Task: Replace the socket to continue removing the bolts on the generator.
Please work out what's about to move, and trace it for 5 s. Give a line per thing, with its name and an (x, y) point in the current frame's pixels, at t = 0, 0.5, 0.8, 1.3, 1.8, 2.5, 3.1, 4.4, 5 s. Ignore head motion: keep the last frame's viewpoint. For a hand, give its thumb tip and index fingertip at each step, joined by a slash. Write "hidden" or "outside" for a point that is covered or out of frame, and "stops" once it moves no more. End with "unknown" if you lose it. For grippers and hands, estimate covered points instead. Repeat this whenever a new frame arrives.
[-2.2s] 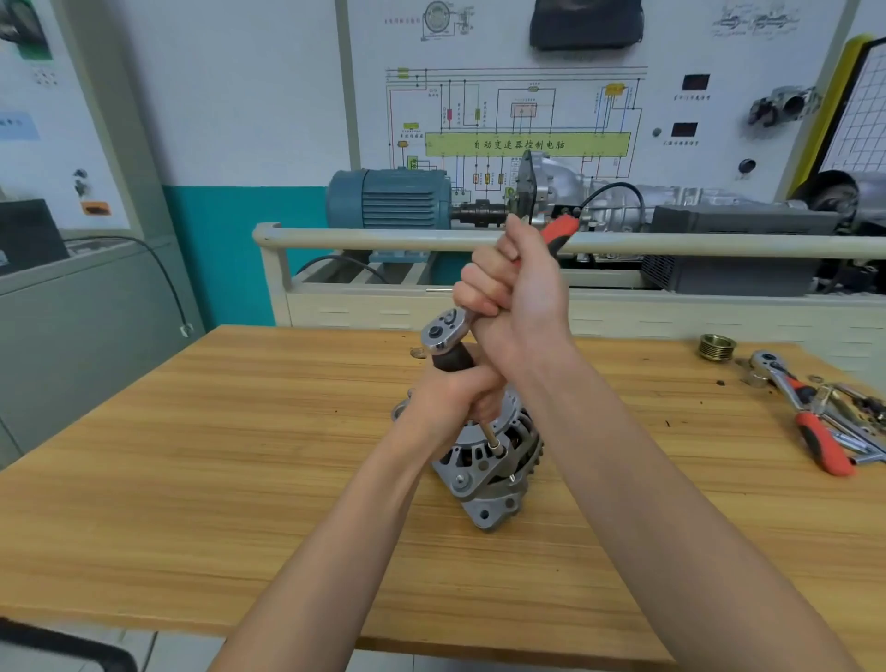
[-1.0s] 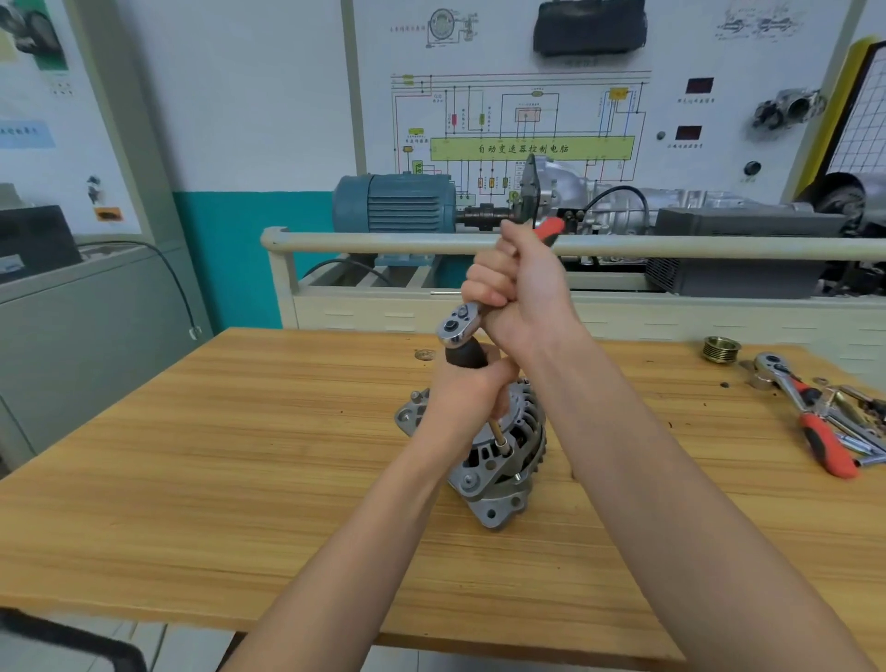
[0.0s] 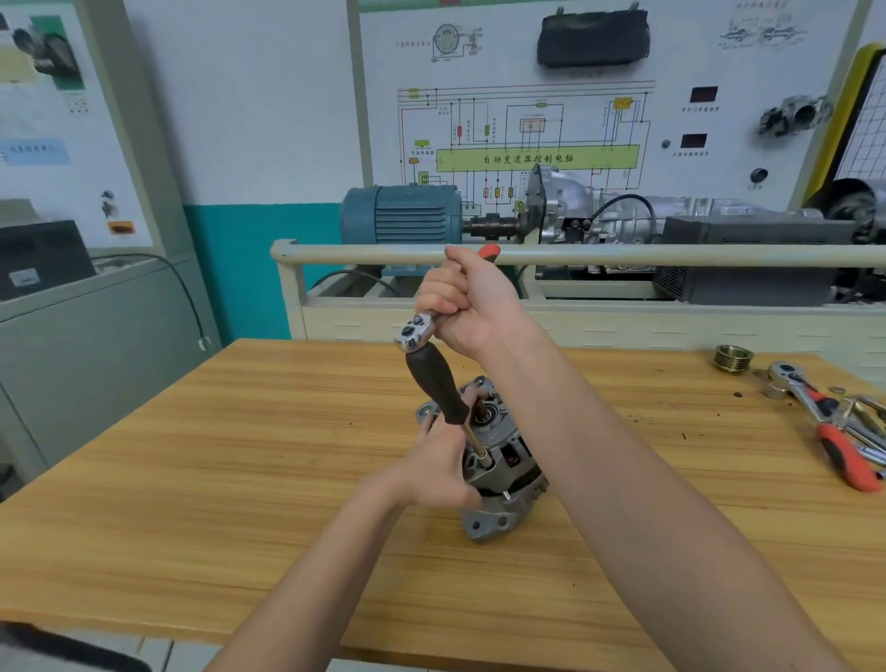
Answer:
red-handled ratchet wrench with black socket driver: (418, 330) (408, 331) (410, 331) (435, 330) (448, 335) (453, 340) (485, 348) (624, 337) (630, 349)
silver generator (alternator): (487, 457) (489, 468) (484, 475) (489, 478) (491, 478) (494, 475) (483, 483) (508, 468) (523, 464)
left hand: (480, 495)/(487, 382) (488, 500)/(483, 380) (478, 377)/(441, 388) (488, 377)/(464, 394) (512, 391)/(476, 402) (520, 401)/(481, 413) (551, 418)/(525, 428) (574, 459)/(517, 377) (640, 387)/(623, 384)
right hand: (440, 246)/(461, 268) (428, 248)/(444, 269) (414, 252)/(443, 271) (431, 245)/(467, 268) (457, 247)/(488, 270) (431, 257)/(471, 268) (444, 257)/(483, 274) (703, 266)/(720, 305) (739, 306)/(758, 354)

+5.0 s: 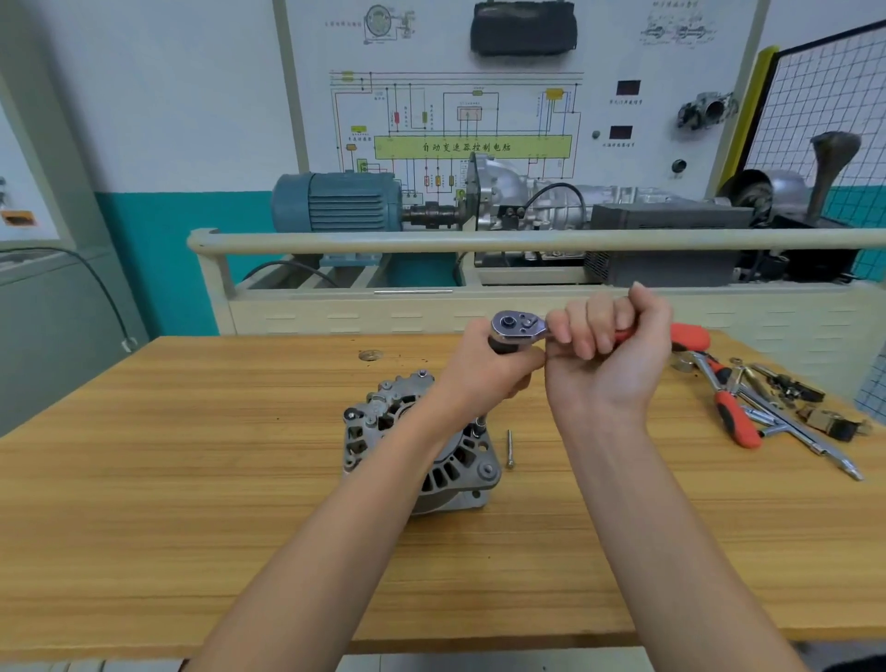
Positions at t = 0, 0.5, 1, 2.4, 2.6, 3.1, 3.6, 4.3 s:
red-handled ratchet wrench with black socket driver: (521, 327) (508, 328) (513, 329) (484, 343) (481, 339) (490, 338) (493, 340) (484, 335)
silver generator (alternator): (422, 443) (422, 443) (422, 450) (404, 452) stops
left hand: (534, 363)/(516, 361) (533, 378)/(504, 373) (517, 409)/(494, 368) (508, 391)/(489, 404) (508, 383)/(490, 386) (518, 396)/(492, 401) (523, 399)/(493, 402) (509, 396)/(489, 402)
right hand: (614, 282)/(623, 326) (548, 241)/(577, 277) (497, 233)/(534, 262) (508, 240)/(545, 275) (510, 237)/(542, 273) (507, 241)/(547, 272) (496, 238)/(537, 271) (487, 236)/(525, 270)

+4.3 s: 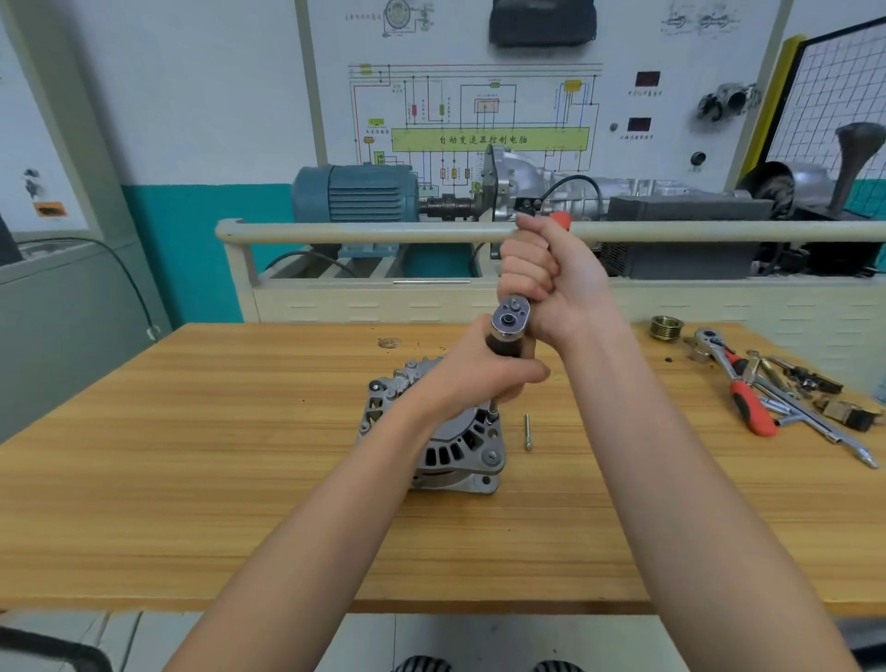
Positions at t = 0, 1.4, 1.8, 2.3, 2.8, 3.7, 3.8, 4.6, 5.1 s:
left hand: (533, 375)/(516, 378) (528, 348)/(519, 354) (544, 376)/(520, 380) (539, 380)/(512, 384) (546, 384)/(520, 384) (526, 347)/(516, 348) (528, 348)/(518, 347) (550, 378)/(513, 380) (550, 377)/(527, 381)
right hand: (515, 222)/(553, 253) (585, 238)/(599, 275) (498, 221)/(542, 246) (490, 220)/(530, 242) (518, 223)/(562, 252) (565, 227)/(584, 262) (575, 232)/(591, 269) (513, 221)/(553, 249) (522, 220)/(562, 252)

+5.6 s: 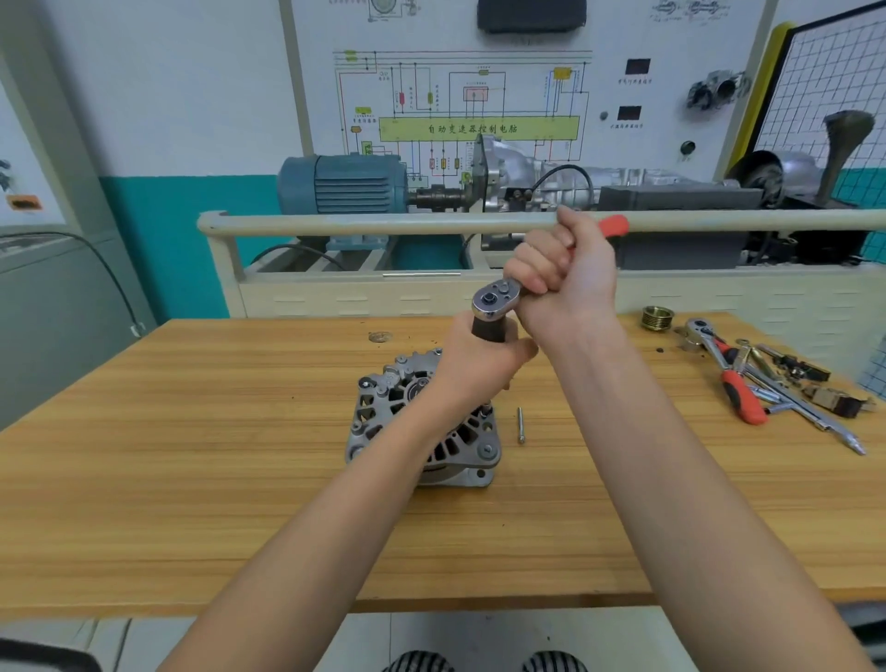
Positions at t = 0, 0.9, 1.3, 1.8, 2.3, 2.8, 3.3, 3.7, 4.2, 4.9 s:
left hand: (521, 347)/(508, 358) (533, 362)/(507, 360) (544, 362)/(518, 371) (526, 345)/(516, 346) (515, 334)/(510, 331) (534, 346)/(517, 342) (544, 359)/(516, 361) (545, 357)/(519, 364) (532, 343)/(516, 347) (538, 362)/(512, 371)
right hand: (546, 211)/(567, 245) (495, 203)/(533, 234) (514, 208)/(551, 236) (575, 221)/(587, 257) (578, 221)/(586, 256) (546, 211)/(569, 242) (511, 206)/(551, 235) (526, 205)/(561, 240) (569, 215)/(583, 249) (506, 204)/(544, 233)

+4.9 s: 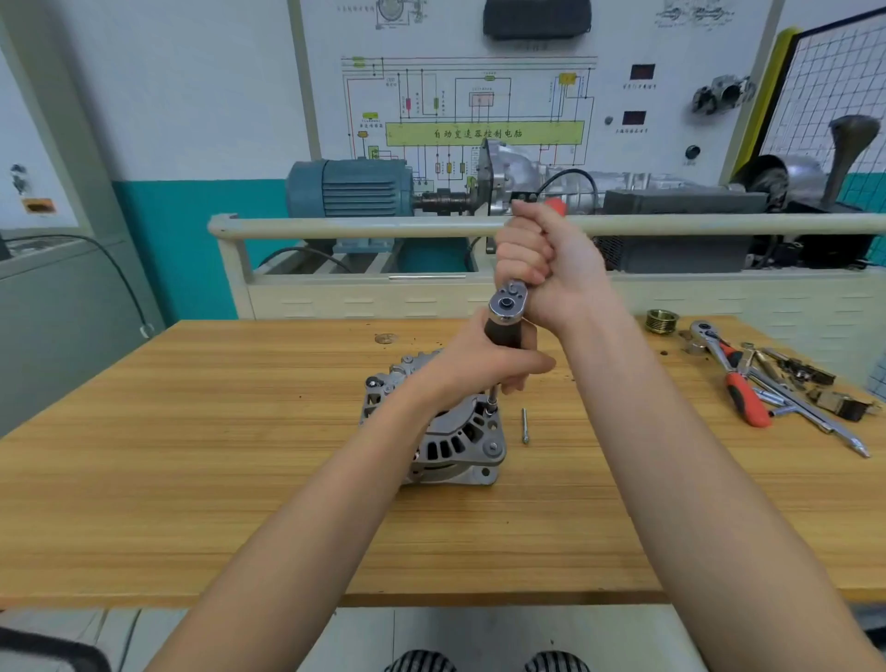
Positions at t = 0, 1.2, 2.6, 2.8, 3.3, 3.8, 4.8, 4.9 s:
left hand: (542, 361)/(517, 369) (552, 364)/(528, 370) (536, 345)/(518, 354) (536, 332)/(517, 358) (528, 329)/(514, 350) (522, 336)/(510, 355) (547, 358)/(525, 363) (536, 346)/(523, 351)
right hand: (511, 207)/(548, 235) (526, 210)/(560, 240) (553, 215)/(574, 249) (579, 227)/(591, 262) (590, 229)/(594, 263) (576, 221)/(583, 258) (522, 205)/(557, 237) (550, 209)/(573, 246)

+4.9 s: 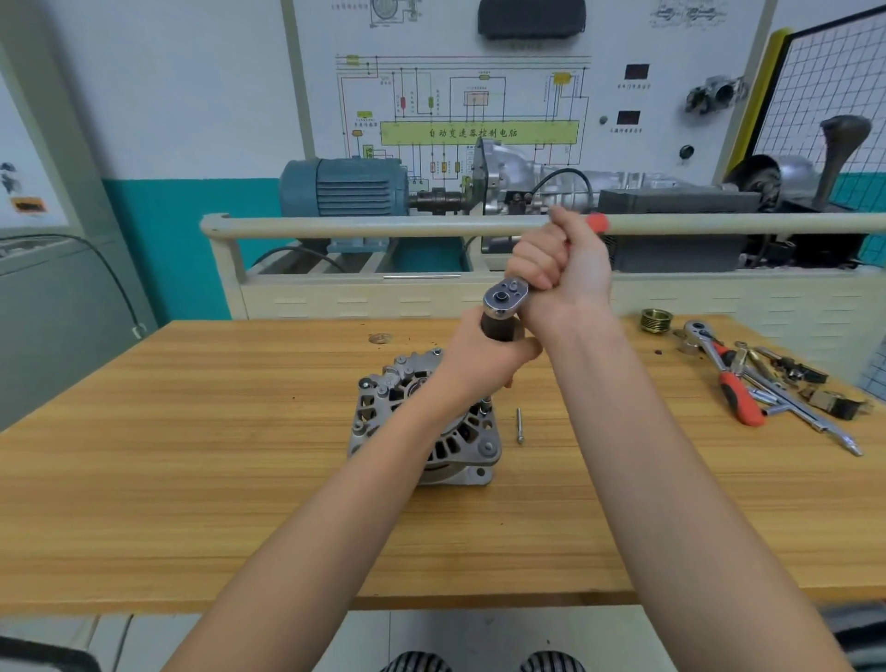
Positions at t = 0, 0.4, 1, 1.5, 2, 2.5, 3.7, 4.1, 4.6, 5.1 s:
left hand: (530, 346)/(517, 351) (547, 361)/(520, 368) (538, 357)/(512, 363) (536, 346)/(514, 354) (521, 330)/(511, 343) (521, 330)/(509, 344) (518, 340)/(511, 345) (543, 367)/(514, 370) (529, 355)/(509, 363) (518, 344)/(507, 348)
right hand: (544, 208)/(567, 245) (503, 207)/(542, 238) (508, 206)/(545, 236) (538, 209)/(564, 241) (584, 228)/(591, 263) (556, 213)/(572, 245) (554, 211)/(571, 244) (493, 207)/(534, 234) (503, 205)/(533, 229) (550, 209)/(565, 242)

